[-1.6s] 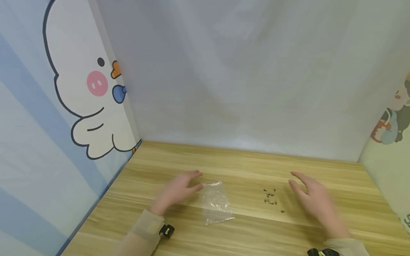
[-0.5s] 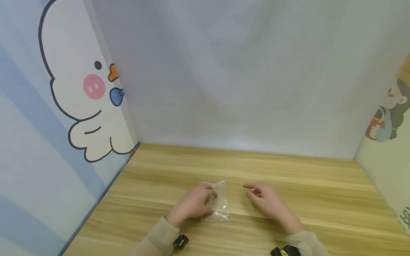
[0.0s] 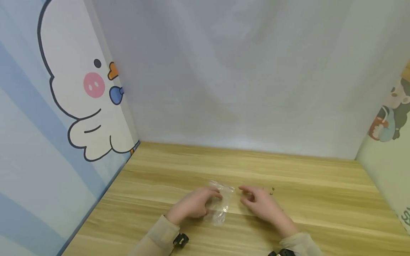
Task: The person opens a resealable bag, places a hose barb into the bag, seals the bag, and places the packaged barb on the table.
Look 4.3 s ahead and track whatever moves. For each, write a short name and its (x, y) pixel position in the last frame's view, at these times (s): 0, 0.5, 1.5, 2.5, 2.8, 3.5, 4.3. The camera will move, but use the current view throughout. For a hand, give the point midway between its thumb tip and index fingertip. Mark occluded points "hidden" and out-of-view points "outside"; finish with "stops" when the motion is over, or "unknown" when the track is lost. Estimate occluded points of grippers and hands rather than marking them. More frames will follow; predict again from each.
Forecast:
clear resealable bag: (220, 203) (222, 209) (223, 205) (225, 202) (225, 202) (230, 206) (229, 207)
left hand: (213, 200) (214, 203) (216, 199) (213, 195) (213, 195) (229, 194) (229, 195)
right hand: (235, 189) (233, 196) (235, 202) (235, 203) (235, 199) stops

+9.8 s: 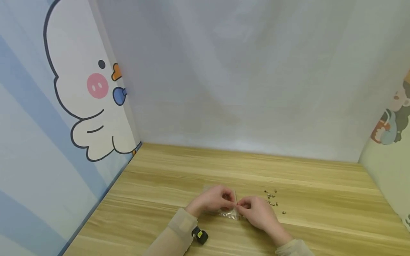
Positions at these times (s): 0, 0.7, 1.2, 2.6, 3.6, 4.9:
clear resealable bag: (229, 213) (229, 213) (230, 212) (234, 209) (234, 208) (234, 205)

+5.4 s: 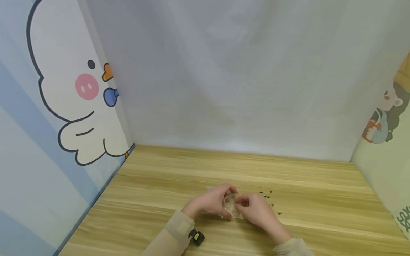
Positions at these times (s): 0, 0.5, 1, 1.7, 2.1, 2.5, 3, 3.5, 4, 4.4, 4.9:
right hand: (231, 200) (230, 200) (229, 199) (255, 196) (268, 200) (270, 202) (271, 204) (272, 209) stops

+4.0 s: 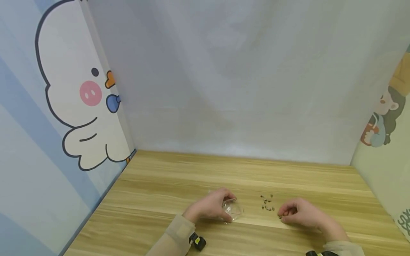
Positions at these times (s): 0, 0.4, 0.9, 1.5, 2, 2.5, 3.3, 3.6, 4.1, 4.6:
small metal hose barb: (280, 218) (280, 218) (280, 218) (280, 218) (279, 217) (268, 215) (248, 209) (242, 208) (237, 207) (234, 212)
right hand: (274, 213) (274, 213) (274, 214) (274, 214) (273, 214) (262, 211) (244, 205) (238, 204) (233, 203) (233, 204)

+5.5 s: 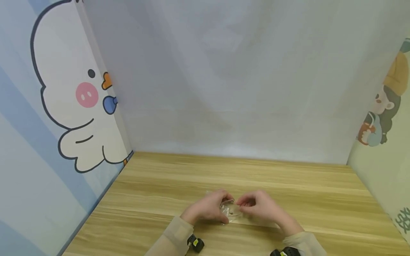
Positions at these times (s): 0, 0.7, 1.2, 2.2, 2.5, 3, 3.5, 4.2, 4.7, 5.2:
small metal hose barb: (271, 209) (271, 209) (271, 209) (271, 209) (271, 209) (272, 210) (272, 210) (272, 210) (262, 208) (245, 208)
right hand: (234, 203) (251, 200) (264, 199) (265, 204) (265, 206) (265, 207) (265, 207) (266, 207) (257, 205) (241, 205)

